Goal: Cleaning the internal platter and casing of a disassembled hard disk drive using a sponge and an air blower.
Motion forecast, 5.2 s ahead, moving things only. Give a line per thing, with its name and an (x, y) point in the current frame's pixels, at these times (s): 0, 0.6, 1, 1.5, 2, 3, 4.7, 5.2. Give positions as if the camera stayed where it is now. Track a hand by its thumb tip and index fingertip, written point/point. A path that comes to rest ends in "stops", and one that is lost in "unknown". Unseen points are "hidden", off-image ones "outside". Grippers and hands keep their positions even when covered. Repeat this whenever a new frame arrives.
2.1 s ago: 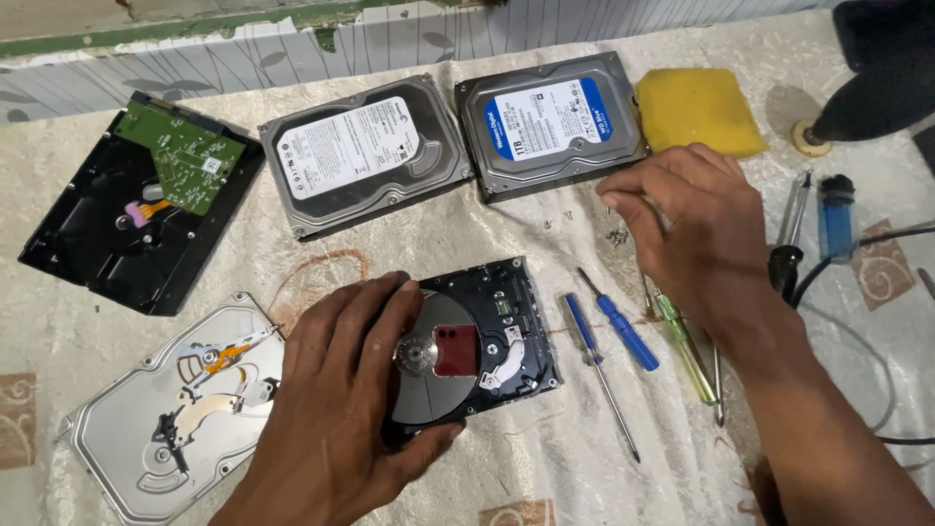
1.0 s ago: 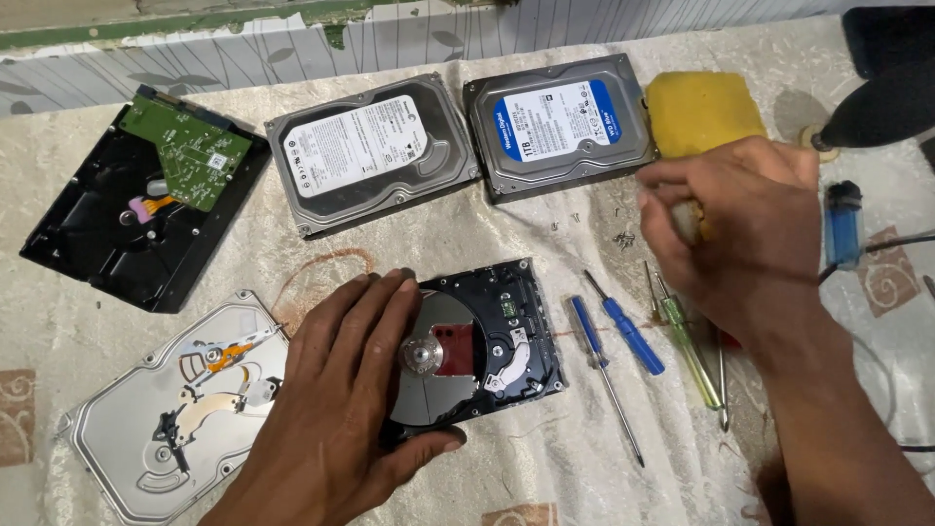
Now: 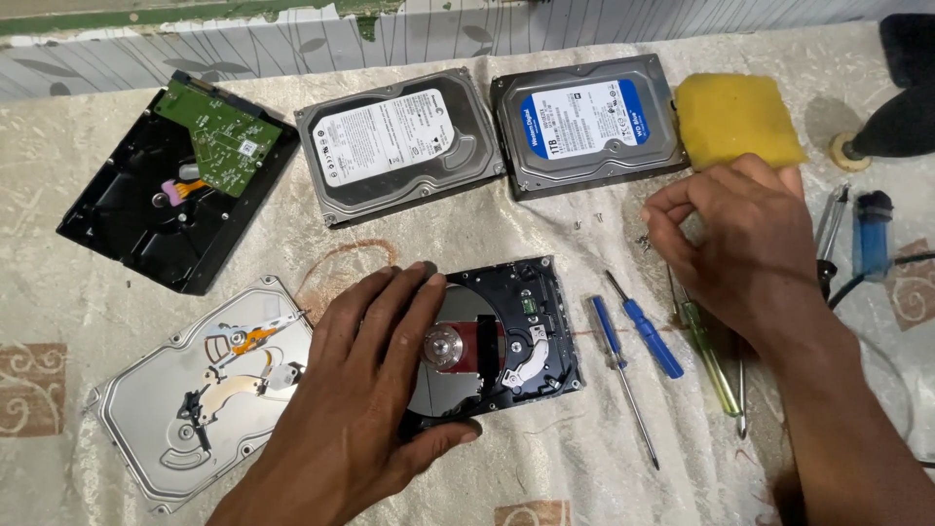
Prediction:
black rubber air blower: (903, 124) (903, 124) (903, 124) (903, 124) (903, 124) (903, 124) outside (597, 317)
left hand: (482, 430)/(440, 279) (484, 430)/(445, 279) (484, 429)/(442, 281) (482, 429)/(444, 281) (484, 431)/(443, 284) (485, 433)/(446, 284) (481, 431)/(439, 281) (476, 487)/(424, 322)
right hand: (649, 220)/(664, 215) (643, 228)/(660, 220) (654, 218)/(658, 219) (656, 247)/(639, 230) (692, 229)/(654, 221) (690, 235)/(644, 241) (900, 105)/outside (527, 303)/(513, 315)

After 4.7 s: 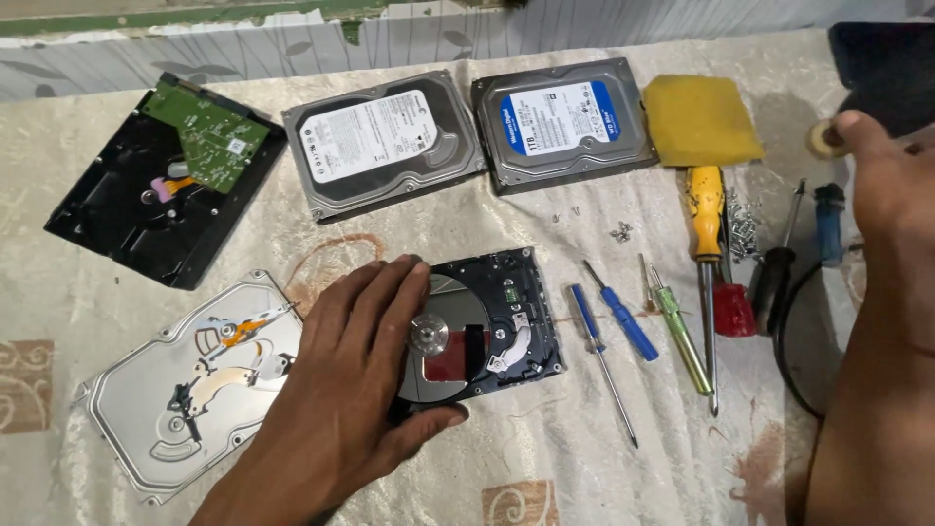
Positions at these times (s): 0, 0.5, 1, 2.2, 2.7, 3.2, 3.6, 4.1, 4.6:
black rubber air blower: (891, 108) (571, 285) (493, 319) (592, 365) (588, 363) (553, 277) (480, 379) (389, 416) (390, 428)
left hand: (468, 414)/(425, 269) (462, 451)/(411, 300) (438, 407)/(457, 406) (402, 369)/(386, 285) (383, 354)/(381, 280) (416, 429)/(364, 272) (409, 425)/(364, 273) (407, 427)/(362, 272) (400, 437)/(354, 266)
right hand: (851, 106)/(897, 168) (509, 286)/(495, 293) (540, 440)/(607, 198) (564, 418)/(553, 323) (562, 350)/(569, 312) (545, 317)/(571, 227) (474, 367)/(480, 313) (402, 448)/(396, 356) (383, 433)/(401, 384)

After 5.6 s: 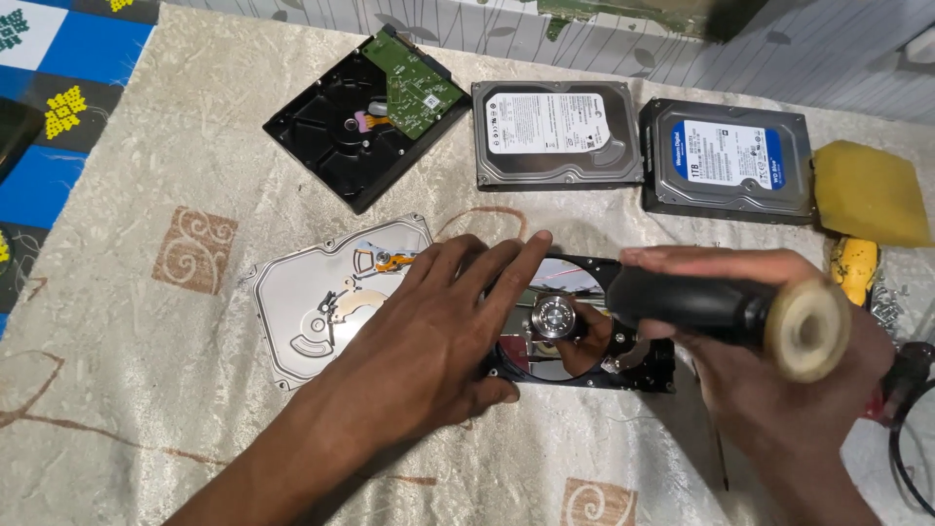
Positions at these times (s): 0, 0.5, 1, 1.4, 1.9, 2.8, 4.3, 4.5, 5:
black rubber air blower: (698, 304) (780, 229) (715, 323) (681, 384) (636, 358) (668, 334) (694, 287) (701, 291) (713, 346)
left hand: (509, 399)/(545, 237) (522, 422)/(558, 245) stops
right hand: (654, 311)/(666, 268) (831, 225)/(774, 170) (666, 339)/(660, 296) (652, 393)/(629, 349) (583, 404)/(583, 318) (617, 375)/(608, 303) (656, 313)/(648, 259) (680, 292)/(660, 267) (674, 379)/(641, 308)

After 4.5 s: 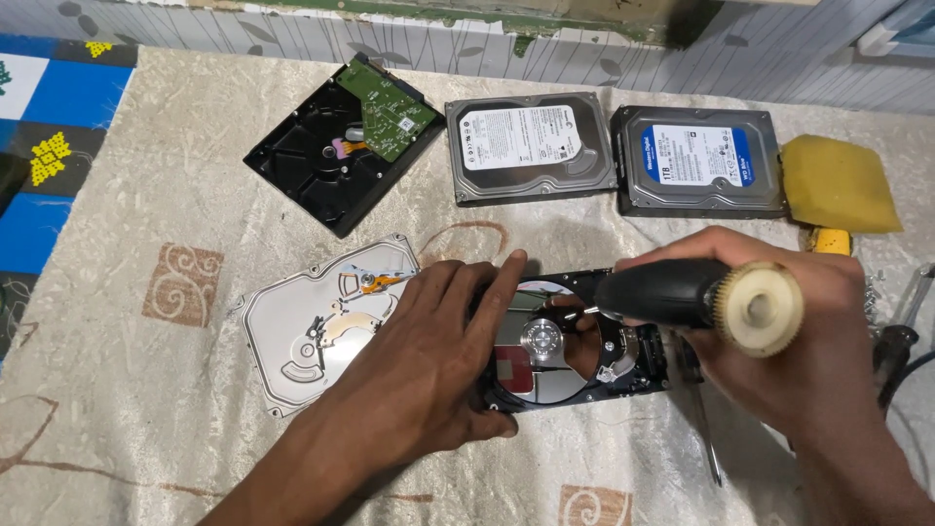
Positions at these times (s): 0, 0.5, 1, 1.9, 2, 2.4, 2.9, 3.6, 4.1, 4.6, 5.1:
black rubber air blower: (672, 294) (685, 347) (648, 391) (602, 391) (627, 382) (678, 365) (694, 326) outside outside outside outside
right hand: (653, 296)/(631, 273) (651, 381)/(615, 314) (625, 392)/(599, 363) (580, 382)/(552, 353) (609, 401)/(573, 358) (646, 379)/(614, 332) (672, 336)/(655, 304) outside outside (929, 221)/outside (929, 226)/outside

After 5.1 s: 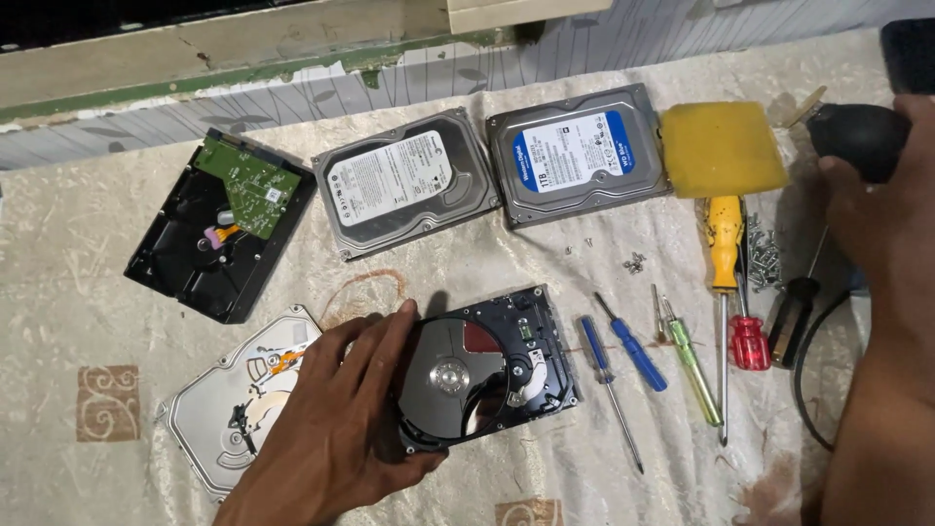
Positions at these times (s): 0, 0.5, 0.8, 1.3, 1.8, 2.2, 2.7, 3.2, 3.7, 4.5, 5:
black rubber air blower: (859, 139) (749, 215) (630, 297) (553, 336) (542, 326) (551, 313) (552, 329) (546, 341) (556, 332) (579, 378) (568, 388)
open hard drive with exposed platter: (473, 370) (471, 368) (464, 374) (463, 375) (468, 373) (469, 374) (453, 377) (462, 378) stops
left hand: (439, 459)/(410, 307) (439, 457)/(408, 306) (441, 453)/(408, 311) (451, 453)/(412, 310) (452, 455)/(415, 315) (452, 457)/(416, 316) (459, 431)/(417, 335) (465, 386)/(418, 381) (457, 419)/(446, 345) (460, 391)/(436, 350) (455, 416)/(451, 341)

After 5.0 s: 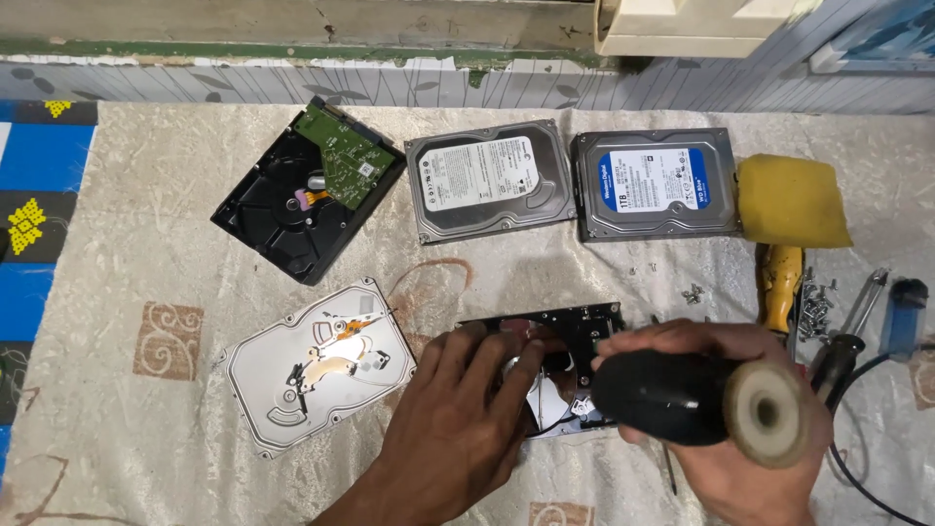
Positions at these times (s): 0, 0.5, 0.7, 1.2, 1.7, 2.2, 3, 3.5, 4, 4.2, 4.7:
black rubber air blower: (672, 397) (662, 357) (659, 363) (664, 366) (640, 365) (637, 389) outside outside (922, 202) stops
open hard drive with exposed platter: (541, 373) (544, 375) (543, 374) (542, 373) (538, 373) (539, 374) (561, 371) (578, 363) stops
left hand: (522, 413)/(537, 340) (543, 396)/(520, 346) (544, 391)/(509, 358) (539, 395)/(518, 349) (532, 397)/(522, 348) (524, 394)/(527, 347) (532, 420)/(539, 355) (561, 404)/(558, 353) (560, 401)/(552, 350) (559, 400)/(555, 351) (554, 392)/(555, 351)
right hand: (665, 406)/(663, 343) (612, 421)/(655, 297) (604, 427)/(652, 307) (601, 418)/(653, 312) (596, 403)/(632, 319) (609, 396)/(618, 344) (933, 222)/outside (878, 218)/outside (862, 232)/outside (901, 232)/outside (662, 375)/(673, 358)

